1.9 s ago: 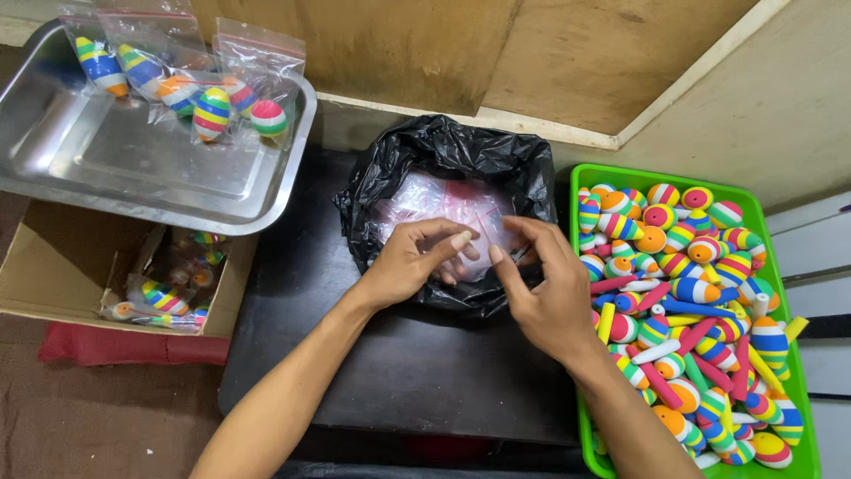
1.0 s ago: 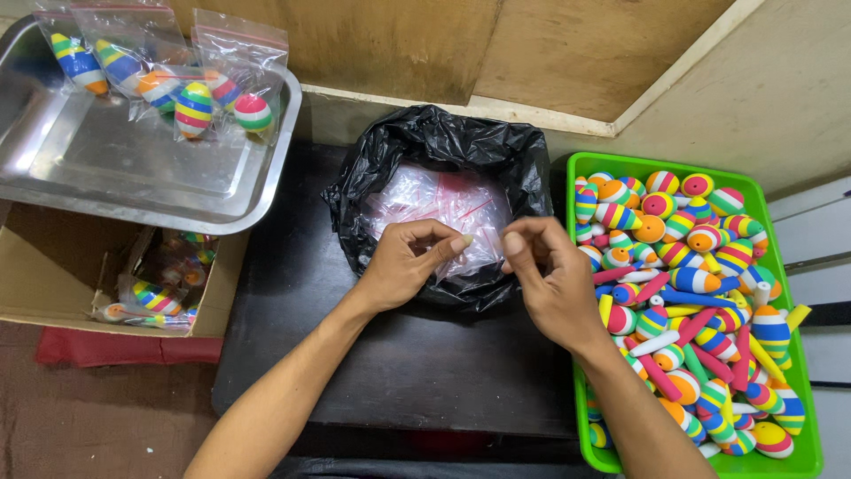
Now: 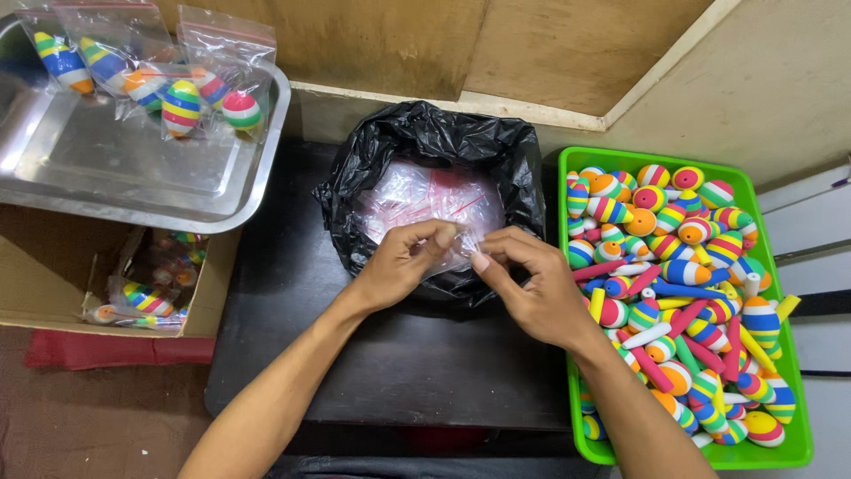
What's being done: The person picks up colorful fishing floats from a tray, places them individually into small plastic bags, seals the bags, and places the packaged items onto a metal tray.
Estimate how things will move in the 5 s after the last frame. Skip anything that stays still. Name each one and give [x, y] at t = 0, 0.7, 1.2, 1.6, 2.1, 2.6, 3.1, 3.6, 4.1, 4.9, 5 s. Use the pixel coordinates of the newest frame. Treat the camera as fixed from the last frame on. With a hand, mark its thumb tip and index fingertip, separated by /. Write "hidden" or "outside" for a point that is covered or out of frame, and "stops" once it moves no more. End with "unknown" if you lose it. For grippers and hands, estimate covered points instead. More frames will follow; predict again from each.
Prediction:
small clear zip bag: [459, 250] [450, 257] [459, 254] [444, 250] [439, 253] [437, 262] [437, 269] [431, 263] [433, 264] [435, 269] [438, 271]
orange-tipped blue striped float: [640, 222] [640, 222] [640, 222] [639, 221] [639, 220] [589, 212] [482, 236] [568, 194] [645, 221] stops
slender rainbow striped float: hidden hidden hidden hidden hidden hidden hidden hidden hidden [577, 223] [536, 233]
left hand: [459, 238]/[469, 249] [472, 277]/[473, 235] [467, 263]/[472, 238] [457, 254]/[469, 235] [456, 252]/[469, 240] [452, 253]/[478, 258] [452, 250]/[462, 274] [447, 243]/[472, 255] [441, 243]/[476, 253] [441, 242]/[484, 255] [443, 245]/[488, 258]
right hand: [475, 264]/[467, 260] [464, 275]/[460, 257] [476, 269]/[469, 246] [599, 204]/[603, 186] [635, 241]/[638, 215] [586, 221]/[591, 192] [492, 244]/[501, 217] [571, 211]/[598, 182] [650, 223]/[667, 217] [580, 240]/[587, 215] [546, 249]/[544, 216]

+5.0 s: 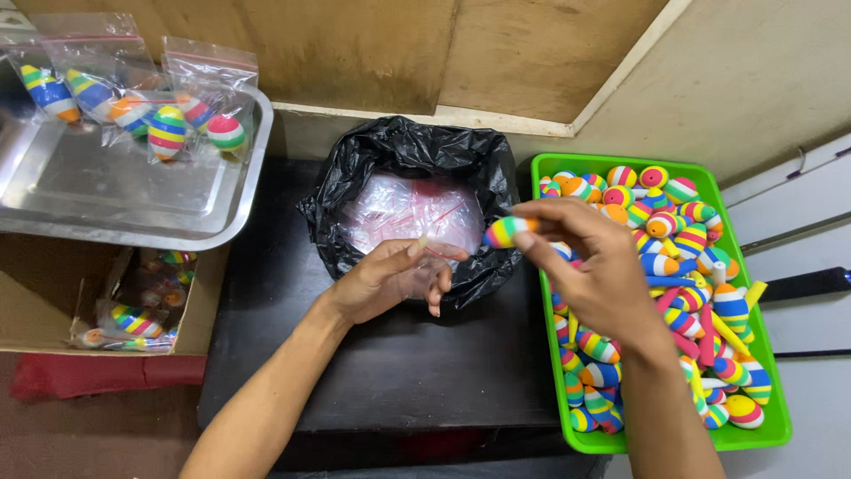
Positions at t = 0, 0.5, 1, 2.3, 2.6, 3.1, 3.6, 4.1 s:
small clear zip bag: [420, 274] [421, 281] [429, 280] [443, 262] [443, 264] [446, 270] stops
slender rainbow striped float: [508, 232] [445, 252] [421, 290] [436, 274] [438, 276] [445, 278] [449, 282] [446, 286]
left hand: [424, 248]/[467, 260] [433, 257]/[462, 275] [436, 254]/[462, 284] [448, 257]/[448, 247] [445, 256]/[447, 251] [445, 255]/[452, 251] [449, 259]/[454, 259] [449, 260]/[453, 262]
right hand: [519, 246]/[515, 216] [462, 259]/[470, 241] [434, 287]/[437, 269] [468, 262]/[470, 239] [470, 263]/[470, 243] [461, 265]/[462, 262] [459, 263]/[457, 270] [458, 265]/[457, 268]

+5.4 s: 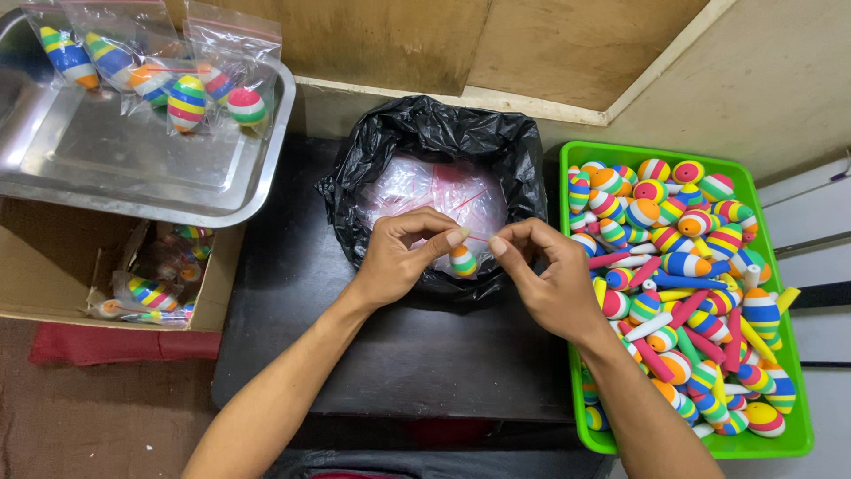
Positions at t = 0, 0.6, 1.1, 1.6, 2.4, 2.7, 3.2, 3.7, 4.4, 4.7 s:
small clear zip bag: [469, 253] [471, 245] [472, 230] [495, 209] [82, 79] outside [18, 76] [15, 69] [55, 78] [55, 78]
slender rainbow striped float: [463, 261] [464, 253] [465, 241] [487, 217] [81, 95] outside [8, 106] [14, 78] [57, 85] [57, 85]
left hand: [463, 240]/[465, 240] [461, 231]/[466, 212] [480, 264]/[474, 226] [448, 231]/[444, 251] [460, 262]/[450, 273] [472, 284]/[475, 278] [485, 276]/[491, 244] [455, 290]/[457, 242] [464, 251]/[461, 255] [467, 250]/[455, 263]
right hand: [494, 246]/[493, 251] [500, 239]/[497, 242] [499, 240]/[498, 228] [519, 221]/[521, 215] [112, 73]/[105, 71] [35, 41]/[7, 35] [49, 110]/[25, 87] [61, 110]/[36, 77] [617, 205]/[620, 204] [734, 281]/[736, 271]

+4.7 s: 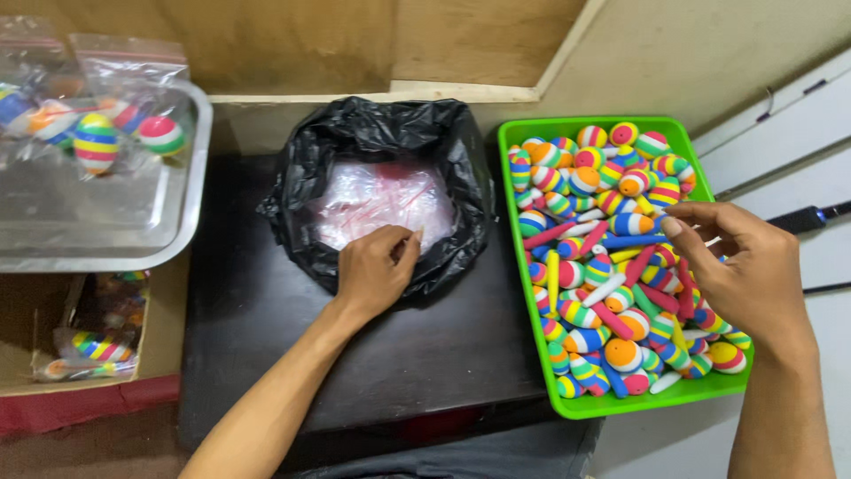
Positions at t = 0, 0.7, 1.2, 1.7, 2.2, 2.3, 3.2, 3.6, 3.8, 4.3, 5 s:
larger clear zip bag: hidden hidden hidden hidden hidden hidden [381, 183] [391, 217] [400, 245] [414, 264] [418, 270]
left hand: [418, 241]/[410, 256] [419, 239]/[413, 251] [339, 193]/[345, 210] [325, 196]/[322, 184] [313, 194]/[313, 183] [313, 194]/[313, 183] [384, 217]/[377, 199] [367, 214]/[375, 209] [391, 226]/[400, 221] [416, 242]/[419, 260] [414, 245]/[421, 267]
right hand: [671, 229]/[672, 219] [603, 201]/[612, 179] [586, 201]/[593, 163] [414, 206]/[400, 196] [408, 233]/[397, 203] [405, 215]/[406, 202] [410, 142]/[411, 132] [420, 221]/[421, 185] [427, 223]/[422, 208] [434, 226]/[446, 250] [460, 224]/[452, 199]

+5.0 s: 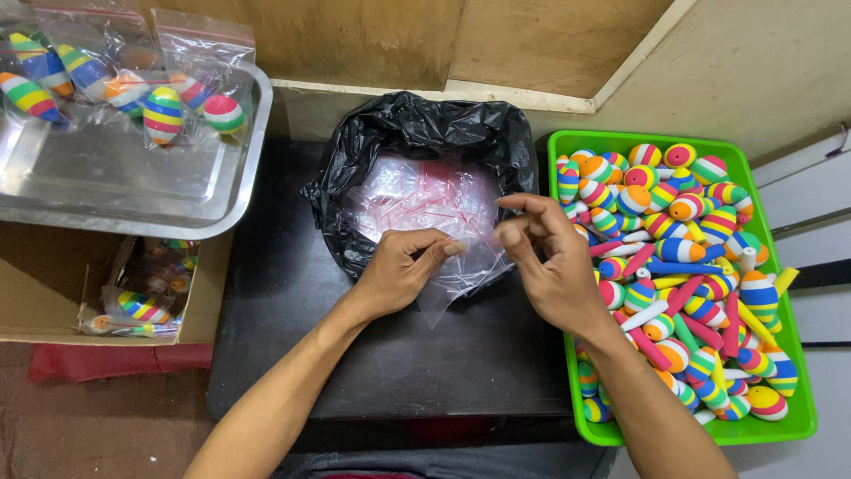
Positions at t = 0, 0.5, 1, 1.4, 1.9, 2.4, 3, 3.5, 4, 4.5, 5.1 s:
larger clear zip bag: [459, 273] [457, 274] [457, 262] [457, 264] [454, 269] [457, 265] [432, 244] [426, 245] [425, 287] [434, 284] [466, 267]
plump orange-tipped rainbow float: [598, 169] [598, 169] [598, 169] [598, 169] [598, 169] [598, 169] [598, 168] [570, 168] [483, 244] [426, 306] [449, 288]
left hand: [458, 247]/[462, 270] [458, 239]/[470, 259] [450, 231]/[459, 251] [455, 232]/[454, 255] [459, 239]/[464, 252] [471, 282]/[472, 236] [461, 262]/[448, 216] [455, 258]/[456, 225] [450, 282]/[489, 279] [453, 276]/[485, 264] [474, 308]/[490, 260]
right hand: [507, 232]/[502, 206] [492, 245]/[494, 242] [492, 242]/[497, 256] [496, 247]/[496, 261] [495, 272]/[475, 265] [458, 303]/[448, 275] [595, 182]/[607, 160] [566, 185]/[577, 150] [495, 268]/[518, 222] [471, 291]/[474, 259] [502, 253]/[502, 252]

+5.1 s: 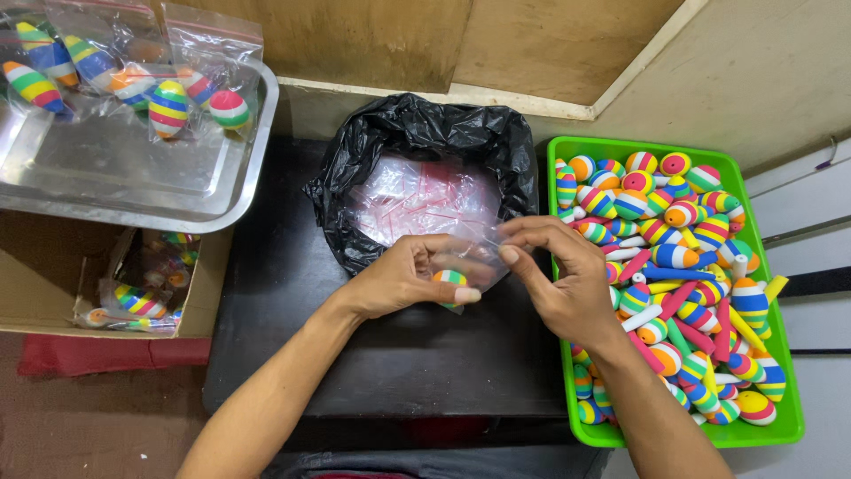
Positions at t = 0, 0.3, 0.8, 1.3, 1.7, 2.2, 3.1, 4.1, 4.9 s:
larger clear zip bag: [468, 266] [483, 262] [509, 245] [494, 255] [477, 262] [478, 248] [461, 257] [461, 262] [473, 277]
plump orange-tipped rainbow float: [451, 286] [463, 284] [485, 275] [477, 283] [458, 287] [457, 273] [445, 283] [447, 285] [457, 298]
left hand: [475, 306]/[491, 260] [477, 296]/[490, 260] [471, 281]/[487, 259] [458, 262]/[470, 222] [481, 314]/[488, 273] [479, 289]/[484, 242] [450, 234]/[451, 225] [451, 241]/[455, 237] [463, 255]/[469, 249]
right hand: [504, 253]/[505, 252] [517, 242]/[517, 243] [550, 231]/[550, 230] [539, 246]/[539, 242] [513, 250]/[515, 251] [523, 244]/[527, 218] [500, 255]/[508, 228] [495, 259]/[494, 246] [495, 260]/[494, 261]

